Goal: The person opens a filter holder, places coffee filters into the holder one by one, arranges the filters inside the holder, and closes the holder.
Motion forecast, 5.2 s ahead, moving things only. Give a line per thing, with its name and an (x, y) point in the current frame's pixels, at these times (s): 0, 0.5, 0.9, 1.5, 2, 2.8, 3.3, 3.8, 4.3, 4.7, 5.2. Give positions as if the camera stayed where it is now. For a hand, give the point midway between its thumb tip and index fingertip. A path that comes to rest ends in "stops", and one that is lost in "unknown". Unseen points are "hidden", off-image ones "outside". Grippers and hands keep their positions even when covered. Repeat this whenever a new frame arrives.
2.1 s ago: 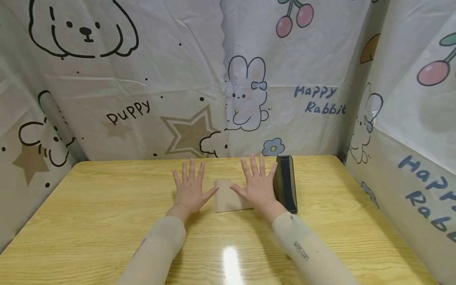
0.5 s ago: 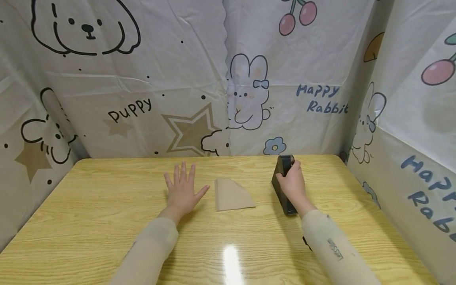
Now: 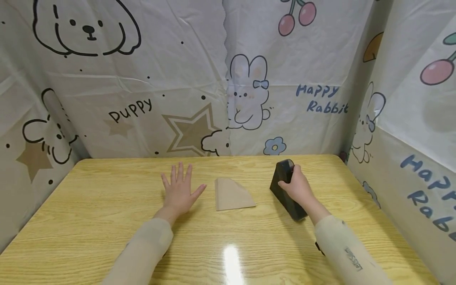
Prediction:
black filter holder with translucent lid: (286, 191) (284, 200) (280, 208) (267, 212) (248, 213) (242, 213) (237, 213) (233, 212) (226, 211) (220, 211) (212, 211)
left hand: (195, 173) (205, 175) (214, 182) (226, 188) (230, 197) (228, 200) (221, 201) (216, 203) (206, 203) (200, 201) (191, 200)
right hand: (279, 173) (273, 187) (268, 197) (253, 204) (235, 206) (229, 205) (232, 199) (236, 194) (246, 183) stops

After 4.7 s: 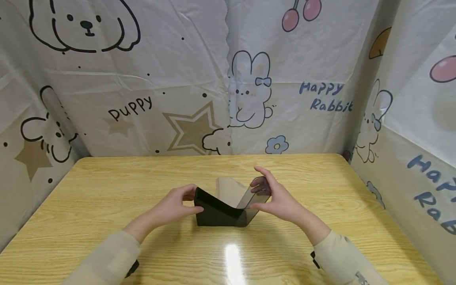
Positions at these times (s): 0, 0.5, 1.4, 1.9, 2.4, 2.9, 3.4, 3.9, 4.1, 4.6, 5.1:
black filter holder with translucent lid: (221, 212) (213, 212) (205, 210) (205, 210) (204, 210) (204, 211) (204, 210) (208, 207) (209, 205) (212, 203) (214, 202)
brown paper coffee filter: (232, 192) (232, 192) (232, 192) (232, 192) (232, 192) (228, 192) (250, 190) (269, 190) (272, 191) (276, 197) (278, 200)
left hand: (201, 202) (192, 201) (184, 198) (188, 200) (186, 200) (185, 201) (186, 200) (189, 196) (191, 195) (195, 193) (197, 191)
right hand: (246, 185) (247, 185) (246, 186) (247, 186) (254, 190) (240, 201) (257, 201) (276, 206) (279, 207) (284, 213) (283, 203)

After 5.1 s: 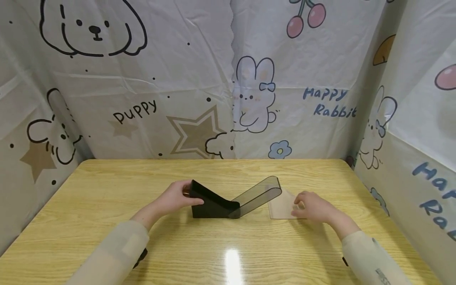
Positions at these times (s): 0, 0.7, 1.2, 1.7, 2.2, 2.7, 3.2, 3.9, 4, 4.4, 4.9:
brown paper coffee filter: (284, 205) (285, 205) (287, 204) (298, 192) (307, 172) (296, 160) (279, 152) (252, 160) (250, 161) (239, 170) (231, 176)
right hand: (286, 207) (286, 199) (291, 196) (299, 185) (311, 169) (304, 158) (287, 153) (262, 160) (259, 161) (247, 169) (240, 175)

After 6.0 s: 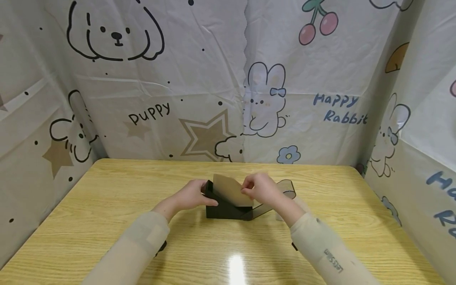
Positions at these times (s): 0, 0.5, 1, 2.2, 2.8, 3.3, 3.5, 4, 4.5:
brown paper coffee filter: (299, 206) (299, 206) (299, 206) (296, 209) (296, 209) (304, 203) (306, 203) (305, 202) (307, 188)
right hand: (237, 190) (234, 194) (233, 196) (296, 201) (298, 202) (305, 196) (306, 194) (306, 193) (308, 181)

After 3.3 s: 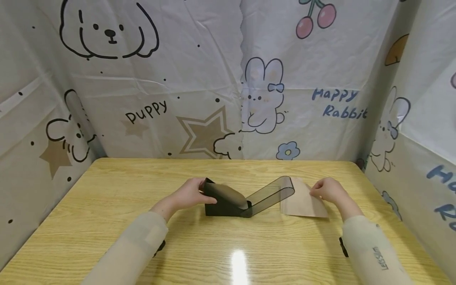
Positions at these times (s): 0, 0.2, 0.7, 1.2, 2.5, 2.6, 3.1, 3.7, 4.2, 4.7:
brown paper coffee filter: (301, 200) (303, 200) (302, 199) (304, 186) (285, 151) (280, 150) (255, 159) (239, 171) (232, 180) (229, 186)
right hand: (305, 193) (306, 191) (306, 190) (307, 177) (295, 148) (291, 149) (266, 157) (249, 168) (241, 177) (238, 183)

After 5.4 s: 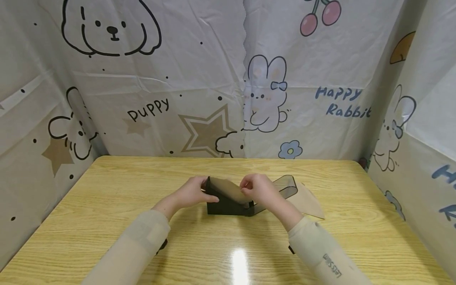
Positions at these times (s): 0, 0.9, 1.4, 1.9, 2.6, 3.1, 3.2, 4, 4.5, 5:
brown paper coffee filter: (305, 202) (305, 202) (302, 200) (304, 199) (309, 169) (304, 159) (303, 157) (282, 153) (267, 159) (257, 163)
right hand: (236, 188) (279, 160) (302, 197) (306, 195) (309, 168) (306, 159) (306, 157) (286, 153) (273, 158) (263, 163)

